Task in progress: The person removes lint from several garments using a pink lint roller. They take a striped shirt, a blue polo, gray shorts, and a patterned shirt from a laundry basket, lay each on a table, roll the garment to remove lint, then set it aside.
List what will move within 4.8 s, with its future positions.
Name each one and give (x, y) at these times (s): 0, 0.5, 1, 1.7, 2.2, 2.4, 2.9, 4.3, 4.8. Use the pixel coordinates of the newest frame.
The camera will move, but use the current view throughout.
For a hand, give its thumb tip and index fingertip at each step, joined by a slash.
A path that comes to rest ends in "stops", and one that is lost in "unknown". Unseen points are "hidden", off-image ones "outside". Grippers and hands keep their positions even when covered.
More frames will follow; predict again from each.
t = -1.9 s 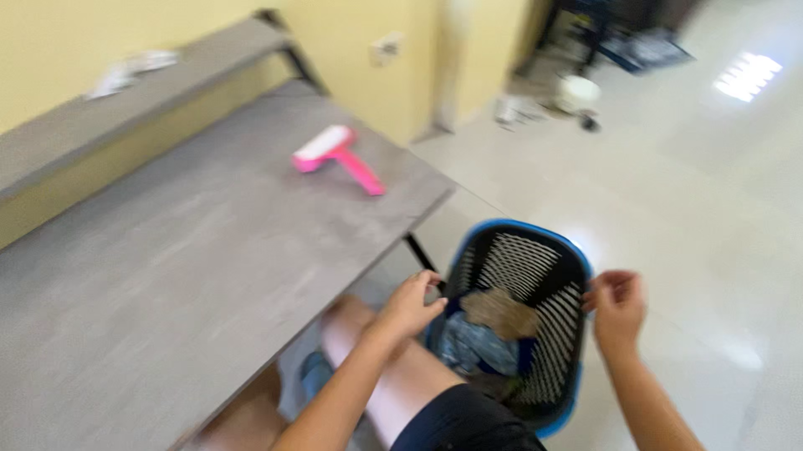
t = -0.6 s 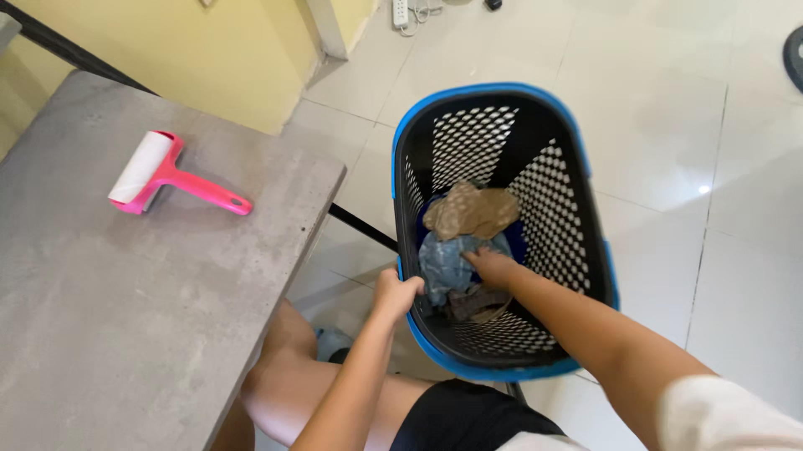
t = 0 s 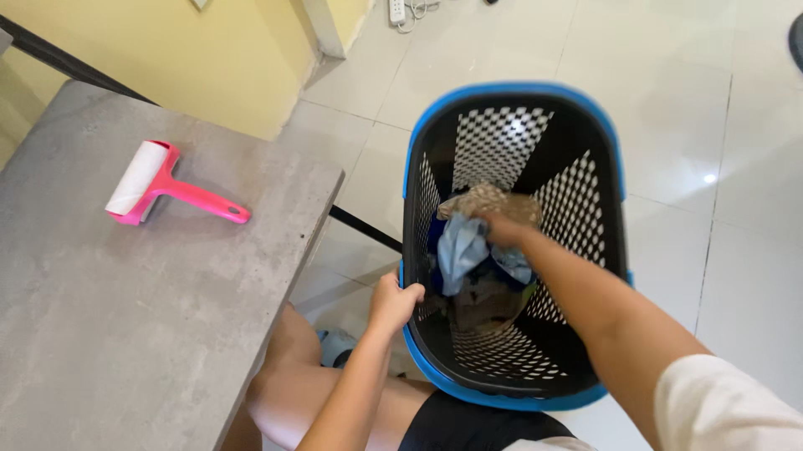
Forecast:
light blue striped shirt: (474, 248) (538, 195) (502, 234) outside outside outside outside hidden outside
dark blue polo shirt: (438, 238) (491, 262) (445, 284) outside outside outside stops
black laundry basket with blue rim: (514, 248) (498, 287) (436, 204) stops
left hand: (418, 292)/(416, 283) (421, 308)/(418, 299) (377, 299)/(368, 275) outside outside outside unknown
right hand: (481, 237)/(464, 217) (541, 213)/(528, 207) (489, 238)/(470, 241) outside outside outside unknown

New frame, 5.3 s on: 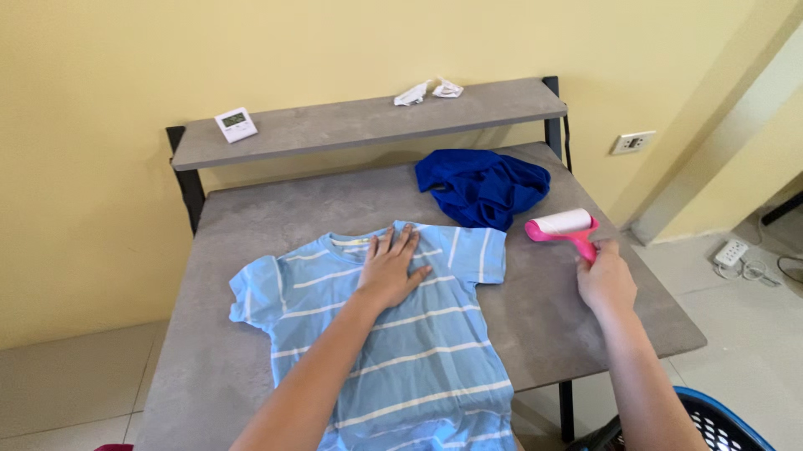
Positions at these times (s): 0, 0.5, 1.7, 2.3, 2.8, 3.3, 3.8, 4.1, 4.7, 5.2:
pink lint roller: (571, 233) (456, 243) (412, 240) (493, 249) (309, 270) (232, 280) (212, 229) (291, 282) (438, 290) (336, 358)
left hand: (430, 267)/(415, 230) (407, 256)/(409, 227) (369, 262)/(356, 232) (369, 275)/(347, 242) (409, 321)/(394, 272) (401, 321)/(395, 279) (376, 300)/(376, 265) (266, 318)/(261, 293) (265, 328)/(260, 295) (286, 358)/(282, 328)
right hand: (580, 253)/(600, 241) (473, 238)/(485, 231) (430, 237)/(443, 229) (507, 238)/(523, 228) (349, 257)/(338, 244) (270, 265)/(264, 255) (278, 225)/(263, 208) (335, 256)/(328, 249) (464, 270)/(461, 256) (379, 321)/(370, 308)

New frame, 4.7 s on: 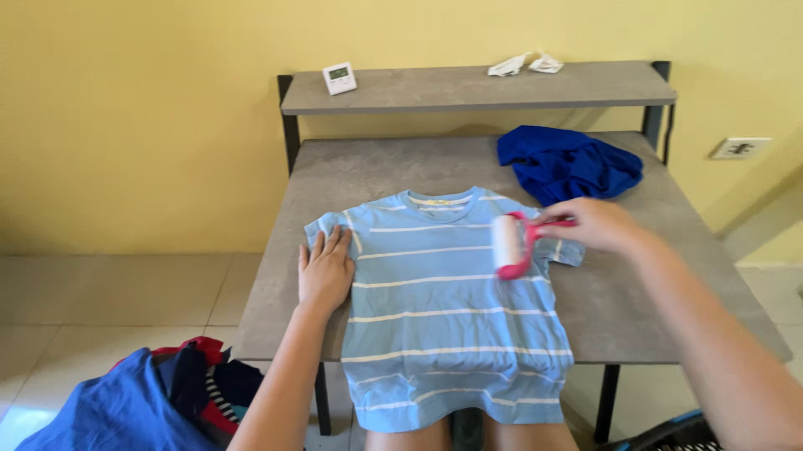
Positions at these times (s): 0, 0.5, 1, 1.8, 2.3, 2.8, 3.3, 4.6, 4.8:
pink lint roller: (519, 242) (427, 267) (469, 281) (501, 276) (506, 214) (403, 268) (563, 273) (611, 343) (641, 292)
light blue striped shirt: (452, 301) (452, 301) (452, 301) (452, 301) (464, 277) (461, 271) stops
left hand: (346, 258)/(345, 230) (363, 285)/(363, 259) (356, 289)/(359, 260) (404, 306)/(391, 272) (410, 256)/(402, 230) (365, 289)/(370, 255) (358, 290)/(365, 258) (357, 329)/(361, 300) (400, 327)/(401, 301)
right hand: (540, 236)/(537, 225) (456, 263)/(448, 251) (494, 279)/(491, 267) (527, 301)/(537, 286) (522, 234)/(535, 224) (414, 263)/(442, 267) (585, 269)/(611, 275) (639, 337)/(658, 350) (669, 317)/(669, 313)

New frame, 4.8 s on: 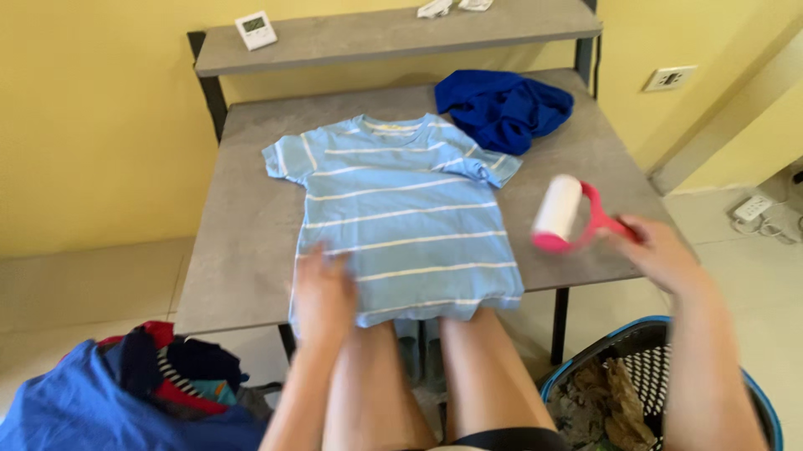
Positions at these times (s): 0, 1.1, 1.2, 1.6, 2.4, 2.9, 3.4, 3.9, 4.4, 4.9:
pink lint roller: (572, 215) (600, 89) (605, 103) outside (464, 137) (524, 166) (389, 167) (349, 192) (529, 186) (490, 168)
light blue striped shirt: (401, 219) (448, 228) (461, 249) (455, 249) (409, 244) stops
left hand: (347, 277)/(345, 252) (326, 216)/(305, 190) (296, 224)/(289, 193) (234, 157)/(247, 136) (330, 216)/(312, 190) (319, 216)/(305, 191) (294, 219)/(291, 193) (286, 219)/(288, 190) (283, 216)/(288, 189) (310, 258)/(273, 246)
right hand: (596, 234)/(598, 232) (622, 191)/(606, 150) (671, 208)/(628, 131) (671, 72)/(652, 38) (484, 124)/(497, 141) (539, 154)/(562, 158) (413, 161)/(426, 169) (363, 182)/(376, 180) (549, 175)/(559, 173) (523, 173)/(521, 193)

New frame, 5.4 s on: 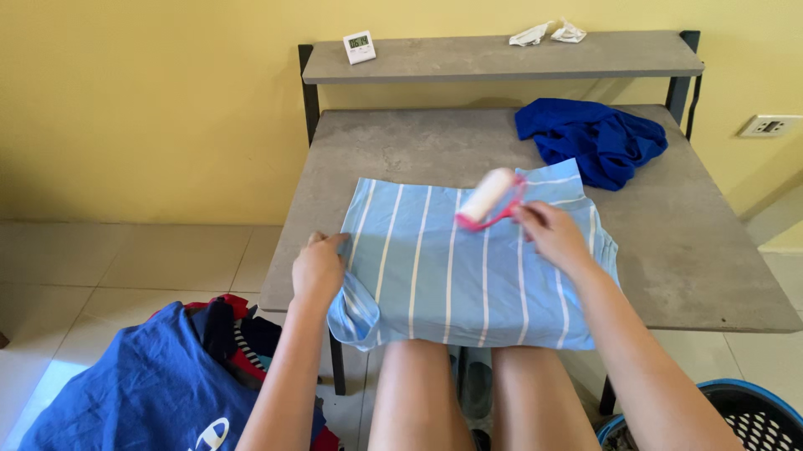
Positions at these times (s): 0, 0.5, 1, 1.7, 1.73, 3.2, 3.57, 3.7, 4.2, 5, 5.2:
pink lint roller: (494, 200) (370, 232) (540, 250) (552, 243) (551, 243) (457, 252) (608, 257) (646, 253) (663, 249) (656, 220) (625, 217)
light blue striped shirt: (467, 263) (467, 263) (467, 263) (467, 263) (467, 263) (467, 263) (467, 263) (467, 263) (467, 263) (494, 240) (491, 232)
left hand: (337, 260)/(345, 236) (337, 256)/(340, 228) (336, 259)/(336, 232) (389, 273)/(389, 248) (392, 272)/(390, 246) (355, 273)/(359, 240) (352, 274)/(357, 241) (353, 271)/(357, 240) (541, 319)/(523, 303) (525, 303)/(514, 307) (436, 263)/(413, 242)
right hand: (515, 211)/(514, 218) (383, 226)/(394, 222) (564, 249)/(574, 254) (571, 282)/(590, 272) (571, 280)/(590, 269) (471, 242)/(496, 252) (632, 246)/(660, 264) (673, 240)/(704, 266) (622, 298)/(660, 291) (641, 255)/(677, 269) (622, 253)/(650, 253)

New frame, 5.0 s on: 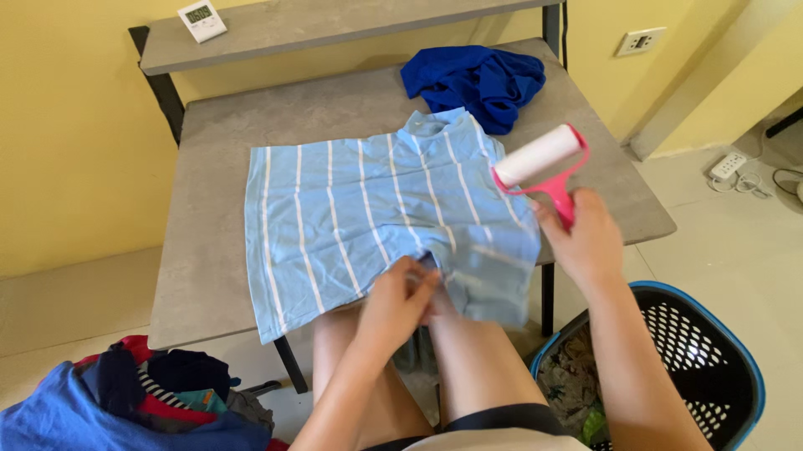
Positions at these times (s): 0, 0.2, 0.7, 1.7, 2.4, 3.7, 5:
pink lint roller: (543, 169) (515, 170) (449, 137) (346, 236) (550, 212) (562, 167) (510, 239)
light blue striped shirt: (383, 223) (382, 214) (377, 202) (377, 204) (377, 204) (377, 225) (242, 393)
left hand: (432, 280)/(423, 286) (335, 257)/(307, 239) (310, 232)/(276, 207) (241, 288)/(238, 268) (242, 286)/(236, 267) (383, 270)/(377, 268) outside
right hand: (535, 206)/(568, 214) (518, 208)/(544, 202) (459, 169)/(479, 161) (362, 226)/(398, 232) (564, 205)/(594, 216) (566, 190)/(587, 181) (281, 396)/(268, 371)

